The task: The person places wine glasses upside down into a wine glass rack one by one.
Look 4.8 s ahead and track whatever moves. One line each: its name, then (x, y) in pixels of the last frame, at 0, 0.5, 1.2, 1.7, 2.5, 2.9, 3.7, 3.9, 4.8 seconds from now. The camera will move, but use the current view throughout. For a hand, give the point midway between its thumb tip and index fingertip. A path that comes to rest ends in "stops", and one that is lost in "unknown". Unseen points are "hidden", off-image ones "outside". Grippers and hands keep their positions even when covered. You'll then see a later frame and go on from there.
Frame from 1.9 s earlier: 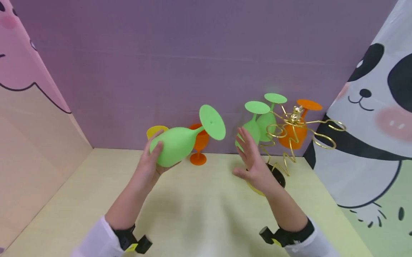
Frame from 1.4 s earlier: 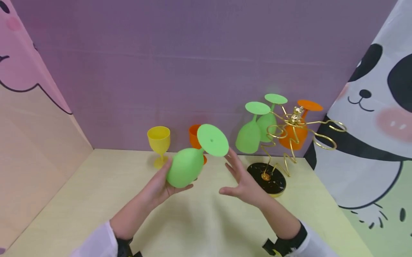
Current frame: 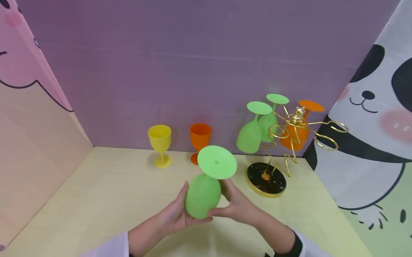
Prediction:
green plastic wine glass: (206, 188) (205, 188) (205, 187) (205, 185) (205, 182) (209, 174) (235, 144) (239, 141) (255, 138)
left hand: (197, 183) (198, 183) (198, 184) (198, 184) (199, 180) (194, 171) (160, 130) (156, 122) (160, 121)
right hand: (210, 189) (210, 189) (208, 190) (208, 188) (209, 183) (213, 176) (237, 147) (242, 144) (260, 138)

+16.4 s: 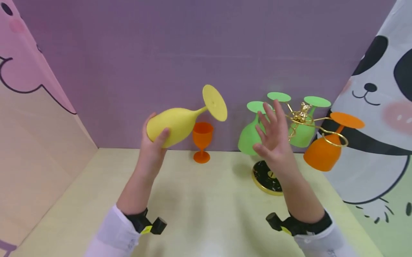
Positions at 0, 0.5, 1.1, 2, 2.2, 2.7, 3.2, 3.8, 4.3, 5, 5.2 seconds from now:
yellow plastic wine glass: (180, 123) (200, 151) (211, 178) (213, 184) (214, 184) (214, 183) (213, 182) (214, 179) (215, 175) (235, 147) (242, 141)
left hand: (165, 120) (188, 148) (204, 171) (206, 180) (206, 180) (207, 179) (207, 179) (208, 176) (209, 172) (177, 132) (176, 123)
right hand: (265, 121) (231, 156) (218, 178) (216, 185) (216, 184) (216, 183) (215, 183) (216, 180) (217, 176) (236, 150) (243, 144)

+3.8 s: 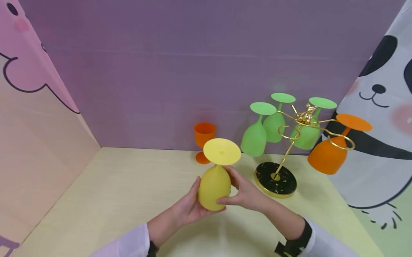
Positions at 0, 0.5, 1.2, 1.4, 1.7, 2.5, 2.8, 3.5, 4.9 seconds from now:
yellow plastic wine glass: (216, 181) (217, 177) (237, 148) (244, 142) (251, 139) (259, 140) (263, 142) (268, 149) (268, 149)
left hand: (209, 177) (210, 174) (179, 133) (178, 123) (193, 119) (213, 132) (217, 135) (215, 138) (213, 136)
right hand: (217, 182) (219, 178) (239, 152) (246, 146) (253, 140) (262, 141) (266, 142) (272, 149) (271, 150)

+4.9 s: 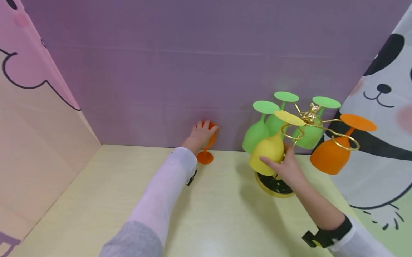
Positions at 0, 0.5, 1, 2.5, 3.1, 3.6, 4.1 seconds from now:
yellow plastic wine glass: (270, 148) (273, 150) (274, 153) (273, 158) stops
right hand: (274, 149) (278, 149) (277, 154) (276, 158) (286, 155) (316, 146) (330, 106)

